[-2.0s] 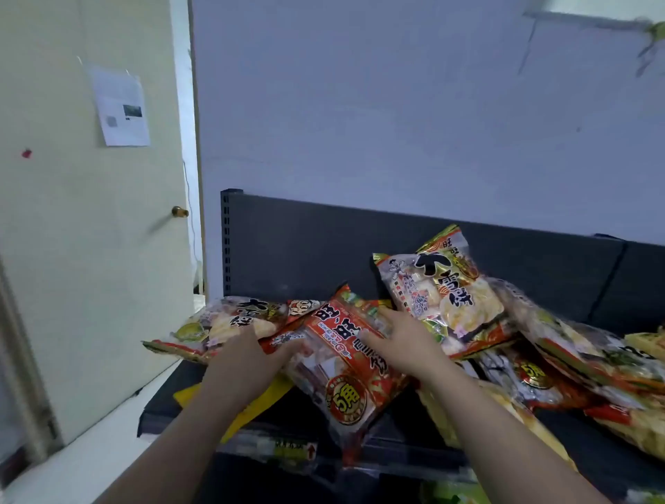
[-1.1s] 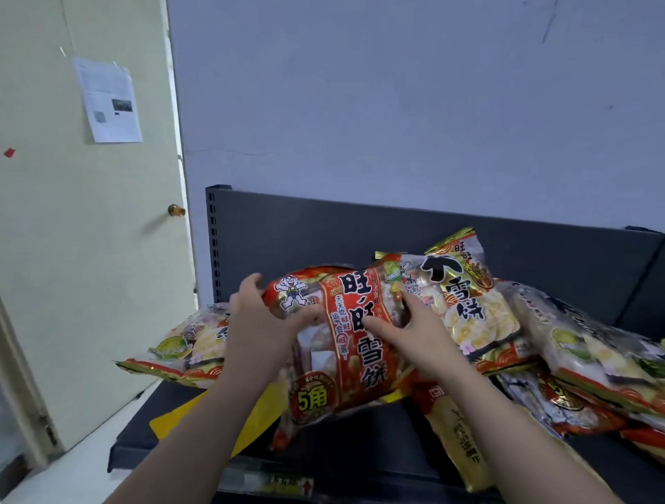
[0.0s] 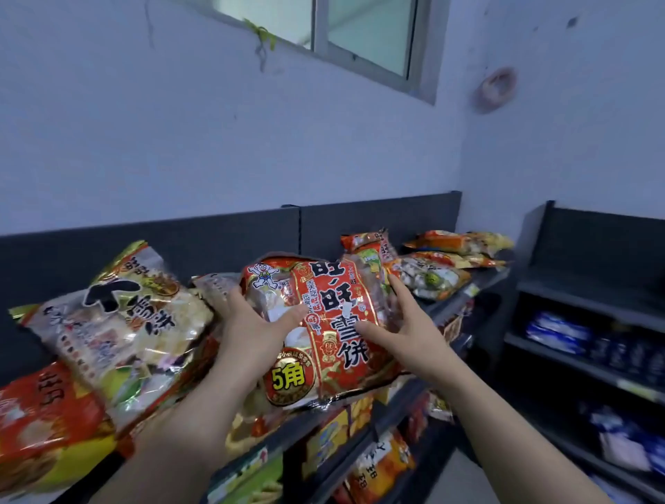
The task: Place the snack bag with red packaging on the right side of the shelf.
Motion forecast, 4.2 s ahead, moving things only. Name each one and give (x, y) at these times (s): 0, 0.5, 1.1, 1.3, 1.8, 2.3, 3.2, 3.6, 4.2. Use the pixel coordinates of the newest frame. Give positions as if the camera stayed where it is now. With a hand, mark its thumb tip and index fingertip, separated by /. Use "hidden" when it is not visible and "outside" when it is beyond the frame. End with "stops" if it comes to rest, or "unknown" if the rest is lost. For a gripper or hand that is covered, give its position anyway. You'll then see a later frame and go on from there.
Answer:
red rice cracker bag: (322, 327) (496, 290) (513, 246) (514, 233) (532, 225) (537, 210) (518, 209) (511, 218) (502, 221)
left hand: (306, 300)/(246, 278) (460, 264)/(404, 259) (500, 235)/(462, 233) (503, 224)/(479, 229) (524, 224)/(502, 223) (525, 209)/(504, 202) (505, 210)/(489, 203) (494, 229)/(478, 236) (486, 235)/(465, 234)
right hand: (352, 322)/(386, 266) (512, 286)/(523, 256) (530, 247)/(542, 234) (529, 235)/(544, 221) (540, 231)/(544, 227) (541, 219)/(540, 213) (522, 214)/(526, 211) (511, 223)/(511, 220) (504, 222)/(505, 219)

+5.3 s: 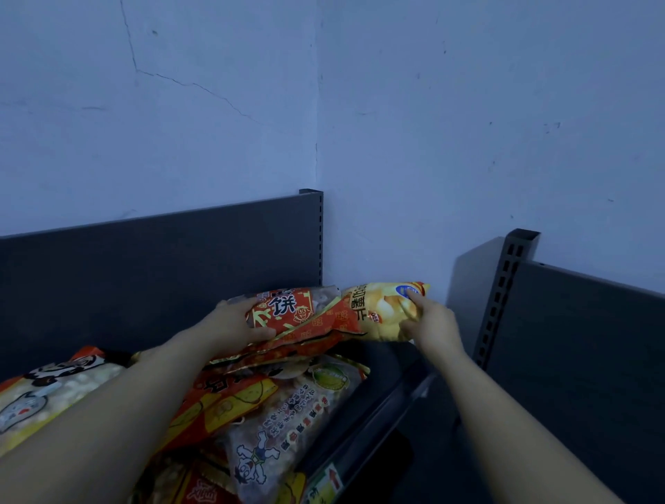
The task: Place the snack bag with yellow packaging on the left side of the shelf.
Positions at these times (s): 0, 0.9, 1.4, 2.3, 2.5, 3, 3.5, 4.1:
red rice cracker bag: (286, 320) (311, 321) stops
yellow potato chip bag: (379, 310) (231, 274) outside outside stops
transparent rice cracker bag: (291, 421) (291, 421) (291, 421) (296, 408) (303, 398) (303, 407) (334, 400) (412, 349)
left hand: (276, 331)/(255, 297) (201, 268)/(188, 258) outside (262, 478)/(211, 501) (293, 473)/(254, 463) (288, 455)/(237, 432) (348, 468)/(259, 422) (450, 430)/(351, 349)
right hand: (408, 327)/(405, 291) (276, 278)/(295, 227) outside (337, 385)/(361, 365) (335, 390)/(356, 370) (348, 383)/(363, 389) (381, 355)/(384, 359) (482, 270)/(479, 282)

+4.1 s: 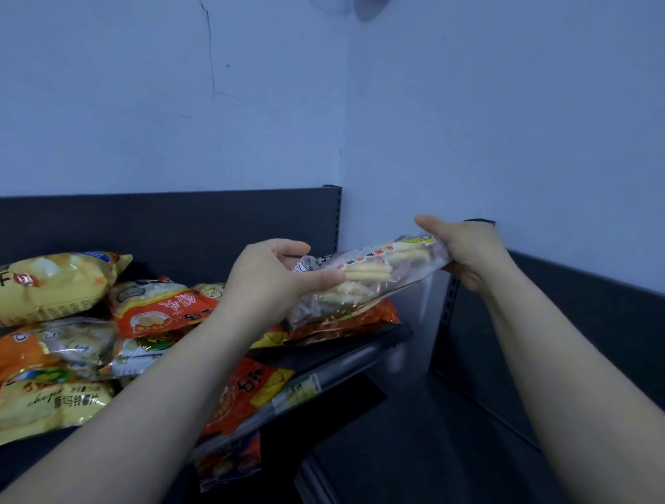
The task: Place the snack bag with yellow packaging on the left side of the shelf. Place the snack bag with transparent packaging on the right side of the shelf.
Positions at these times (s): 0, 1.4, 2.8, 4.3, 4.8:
transparent rice cracker bag: (366, 275) (313, 267) stops
orange and white senbei bag: (73, 351) (73, 351) outside (316, 234) (318, 233)
left hand: (346, 275)/(313, 248) (110, 302)/(94, 287) outside (296, 246)/(294, 229) (272, 258)/(263, 233)
right hand: (407, 221)/(417, 236) (174, 294)/(193, 269) (96, 302)/(121, 267) (337, 268)/(355, 241) (322, 266)/(337, 233)

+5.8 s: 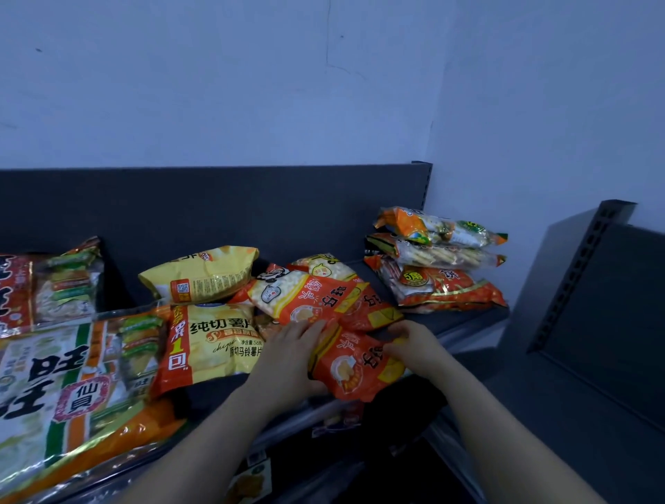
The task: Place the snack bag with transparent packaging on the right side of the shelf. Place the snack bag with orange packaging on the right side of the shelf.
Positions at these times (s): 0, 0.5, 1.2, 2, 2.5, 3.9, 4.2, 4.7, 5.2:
small red mini bun snack bag: (348, 362) (389, 298) (321, 221) (311, 292) (306, 296) (255, 303) stops
orange and white senbei bag: (73, 395) (73, 395) (73, 395) (73, 395) (73, 395) (7, 417) (5, 384) outside (139, 161)
left hand: (334, 385)/(325, 312) (380, 367)/(371, 295) (288, 261)/(293, 229) (244, 284)/(232, 256) (220, 304)/(189, 274) outside outside outside (16, 90)/(51, 126)
right hand: (382, 344)/(388, 333) (423, 253)/(414, 242) (358, 192)/(352, 177) (295, 267)/(298, 256) (300, 280)/(334, 273) (22, 400)/(79, 360) (11, 395)/(77, 349) outside/(48, 251) (189, 215)/(214, 179)

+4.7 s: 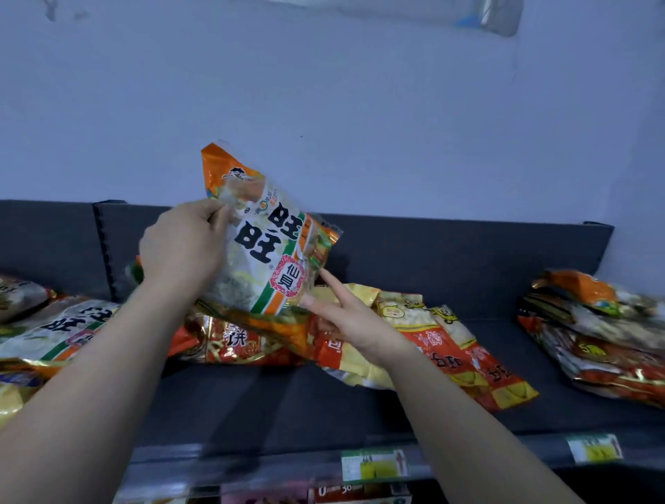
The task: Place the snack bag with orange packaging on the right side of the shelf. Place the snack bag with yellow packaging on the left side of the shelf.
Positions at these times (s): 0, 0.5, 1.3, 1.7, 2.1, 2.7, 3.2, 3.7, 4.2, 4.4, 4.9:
orange and white senbei bag: (260, 249) (390, 205) (641, 265) (652, 259) (645, 264) stops
red rice cracker bag: (237, 340) (237, 340) (237, 340) (237, 340) (237, 340) (237, 340) (237, 340) (237, 340) (223, 296) (221, 297) (221, 260)
left hand: (226, 202)/(231, 212) (349, 172)/(349, 190) (636, 267)/(603, 258) (623, 245)/(610, 250) (548, 277)/(502, 261) (442, 347)/(407, 302) (389, 354)/(360, 308) (275, 297)/(247, 268) (214, 278)/(177, 271) (216, 277)/(180, 273) (208, 250)/(200, 223)
right hand: (299, 298)/(318, 268) (423, 257)/(430, 229) outside outside (598, 268)/(593, 260) (457, 341)/(466, 323) (415, 353)/(430, 331) (319, 287)/(334, 264) (256, 277)/(272, 280) (250, 279)/(266, 284) (246, 234)/(253, 236)

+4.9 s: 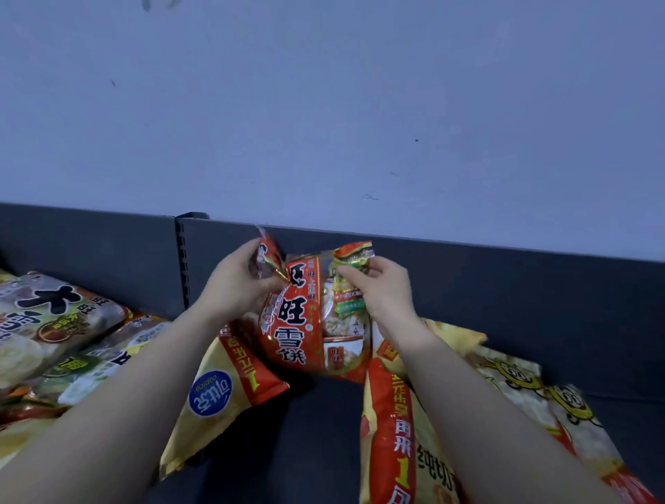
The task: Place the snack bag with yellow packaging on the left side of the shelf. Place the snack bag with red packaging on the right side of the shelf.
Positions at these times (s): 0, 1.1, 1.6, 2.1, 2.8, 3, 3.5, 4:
red rice cracker bag: (310, 310) outside outside outside outside stops
white big snow cracker bag: (44, 327) (44, 327) (44, 327) (44, 327) (44, 327) (44, 327) (44, 327) (18, 328)
left hand: (287, 284)/(277, 248) outside outside outside (423, 455)/(379, 405) (381, 455)/(343, 401) (82, 403)/(66, 360) outside
right hand: (336, 268)/(344, 270) outside outside outside (524, 433)/(554, 403) (478, 431)/(527, 395) (197, 372)/(239, 328) (14, 360)/(49, 346)

